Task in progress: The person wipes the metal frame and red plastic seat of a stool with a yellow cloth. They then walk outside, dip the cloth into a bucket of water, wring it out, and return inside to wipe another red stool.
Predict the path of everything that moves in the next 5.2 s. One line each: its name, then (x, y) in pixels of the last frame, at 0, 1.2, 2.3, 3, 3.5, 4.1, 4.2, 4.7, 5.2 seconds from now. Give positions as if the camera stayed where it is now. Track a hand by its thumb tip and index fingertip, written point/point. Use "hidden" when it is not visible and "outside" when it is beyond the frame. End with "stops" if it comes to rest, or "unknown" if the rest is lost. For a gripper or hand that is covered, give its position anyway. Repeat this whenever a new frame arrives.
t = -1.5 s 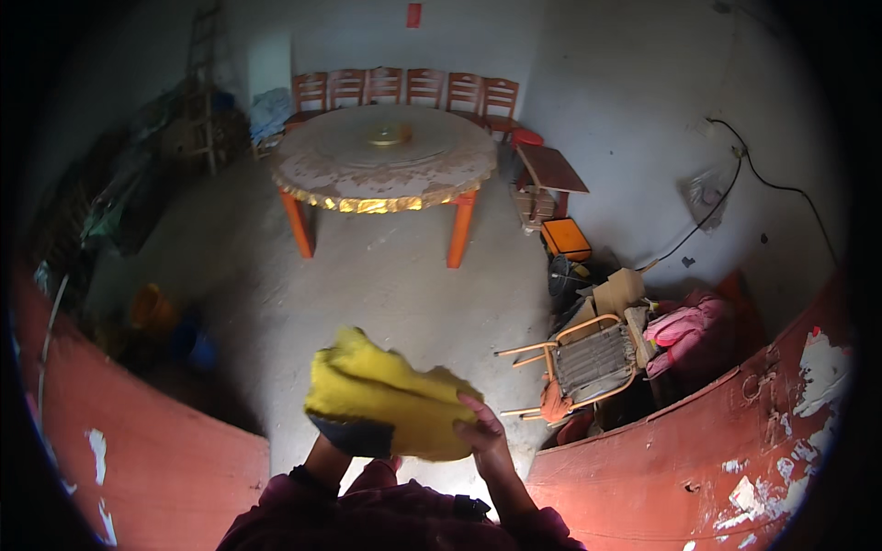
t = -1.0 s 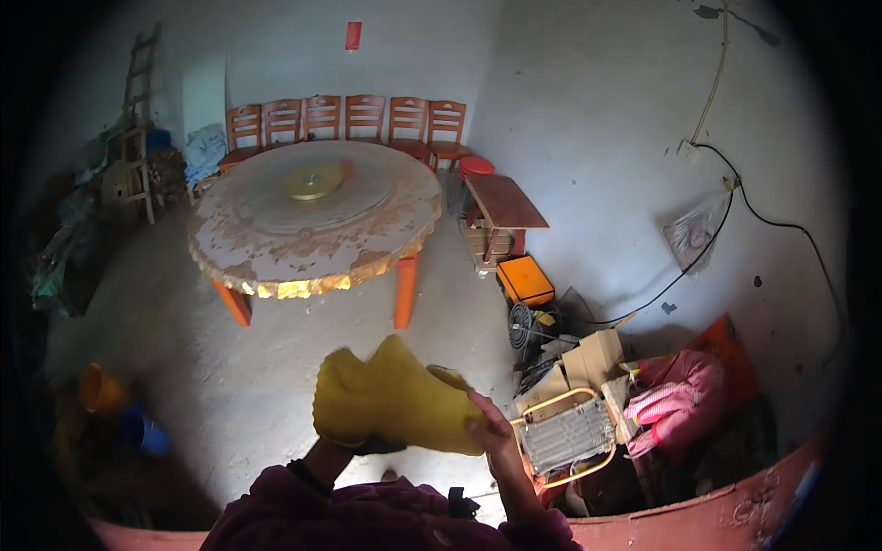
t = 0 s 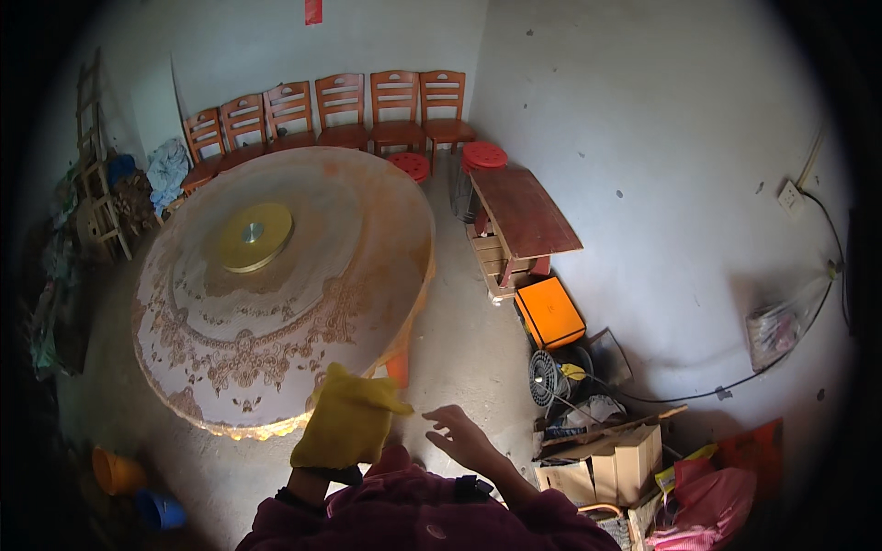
yellow cloth: (347, 417) (454, 187) (398, 136) (422, 97) (468, 105) (469, 106) (467, 113) (477, 120) (484, 130)
left hand: (383, 440)/(377, 414) (476, 196)/(465, 188) (410, 136)/(400, 135) (430, 99)/(423, 97) (477, 105)/(477, 106) (469, 105)/(473, 112) (469, 107)/(473, 114) (477, 116)/(480, 124) (487, 126)/(489, 134)
right hand: (430, 434)/(426, 414) (564, 348)/(564, 346) (505, 214)/(504, 218) (489, 181)/(489, 186) (483, 129)/(473, 134) (469, 124)/(464, 126) (475, 124)/(471, 123) (479, 128)/(480, 125) (473, 140)/(476, 141)

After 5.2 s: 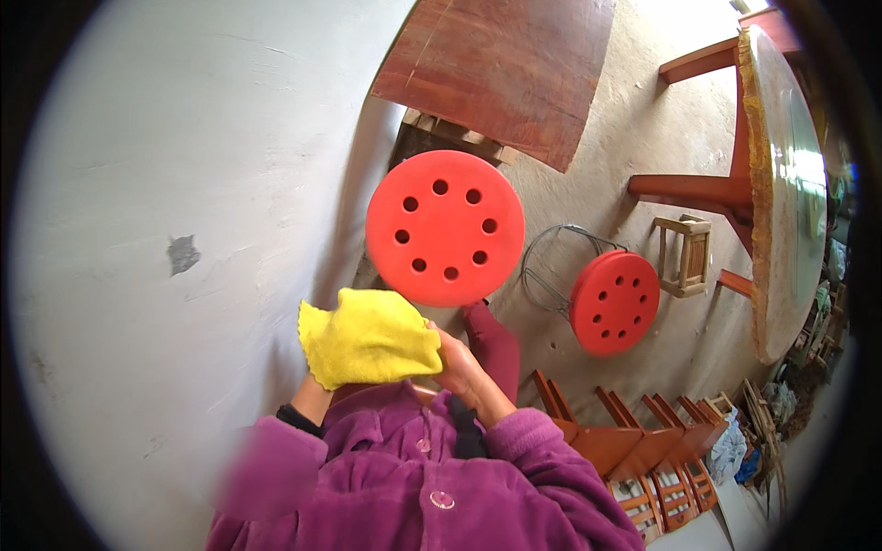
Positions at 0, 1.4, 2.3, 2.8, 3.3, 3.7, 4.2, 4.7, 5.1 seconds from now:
yellow cloth: (369, 339) (425, 387) (440, 357) (444, 227) (449, 196) (417, 224) (456, 235) (443, 191) (401, 211)
left hand: (364, 343)/(369, 313) (422, 405)/(440, 388) (383, 320)/(393, 312) (436, 227)/(419, 196) (457, 170)/(442, 138) (410, 242)/(390, 212) (476, 274)/(479, 242) (443, 175)/(443, 145) (380, 229)/(367, 206)
right hand: (431, 320)/(408, 320) (476, 382)/(465, 362) (501, 371)/(508, 341) (491, 234)/(517, 211) (473, 170)/(491, 145) (414, 223)/(408, 195) (482, 264)/(500, 241) (458, 162)/(478, 142) (381, 213)/(385, 186)

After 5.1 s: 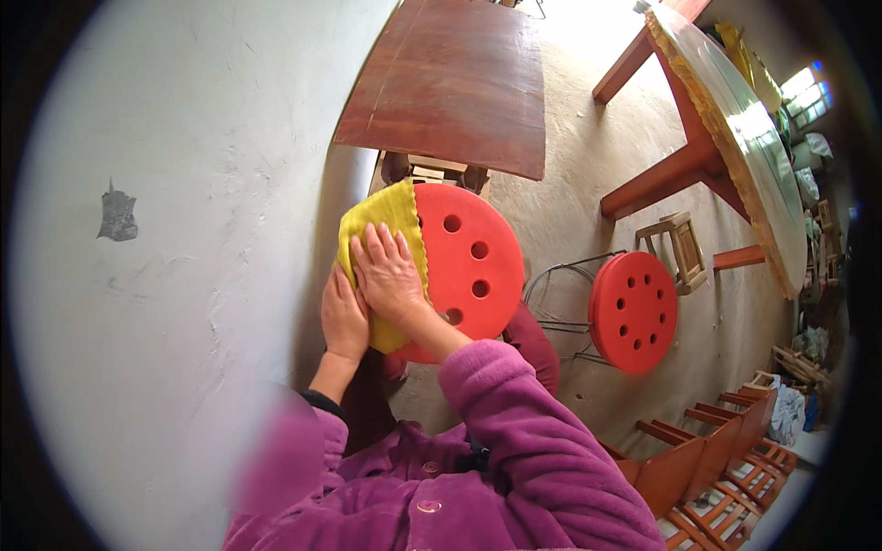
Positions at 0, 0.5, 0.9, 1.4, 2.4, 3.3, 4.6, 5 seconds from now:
yellow cloth: (382, 262) (445, 288) (438, 253) (392, 247) (467, 282) (373, 288) (435, 272) (419, 232)
left hand: (361, 287)/(343, 262) (458, 329)/(457, 296) (452, 249)/(455, 217) (374, 239)/(359, 213) (479, 353)/(478, 321) (305, 294)/(346, 275) (456, 272)/(449, 241) (414, 195)/(406, 173)
right hand: (360, 266)/(360, 235) (465, 316)/(476, 283) (460, 236)/(475, 207) (379, 212)/(384, 187) (490, 282)/(509, 255) (334, 278)/(339, 266) (461, 273)/(481, 244) (422, 192)/(438, 171)

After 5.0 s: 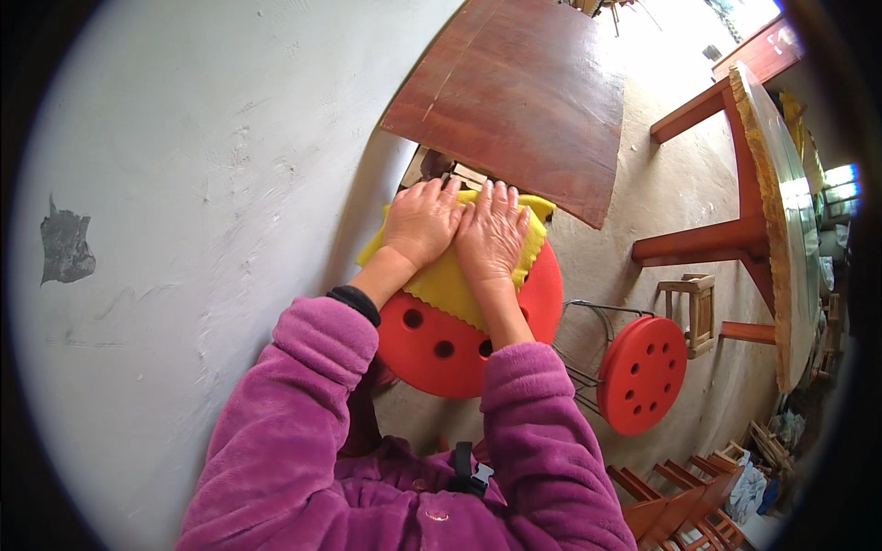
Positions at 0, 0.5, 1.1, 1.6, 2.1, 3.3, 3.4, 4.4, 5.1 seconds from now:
yellow cloth: (455, 252) (423, 285) (462, 316) (458, 262) (467, 245) (469, 335) (468, 327) (526, 309) (696, 508)
red plastic stool with metal legs: (462, 296) (462, 296) (462, 296) (462, 296) (462, 296) (462, 296) (462, 296) (468, 296) outside
left hand: (459, 209)/(456, 182) (386, 294)/(370, 262) (460, 336)/(464, 298) (479, 235)/(474, 198) (489, 184)/(463, 192) (450, 402)/(457, 371) (451, 404)/(457, 373) (373, 214)/(386, 233) unknown
right hand: (468, 208)/(491, 187) (395, 279)/(402, 245) (477, 330)/(508, 302) (492, 220)/(514, 198) (501, 177)/(506, 202) (494, 346)/(525, 327) (501, 343)/(532, 326) (583, 289)/(560, 288) (749, 522)/(757, 479)

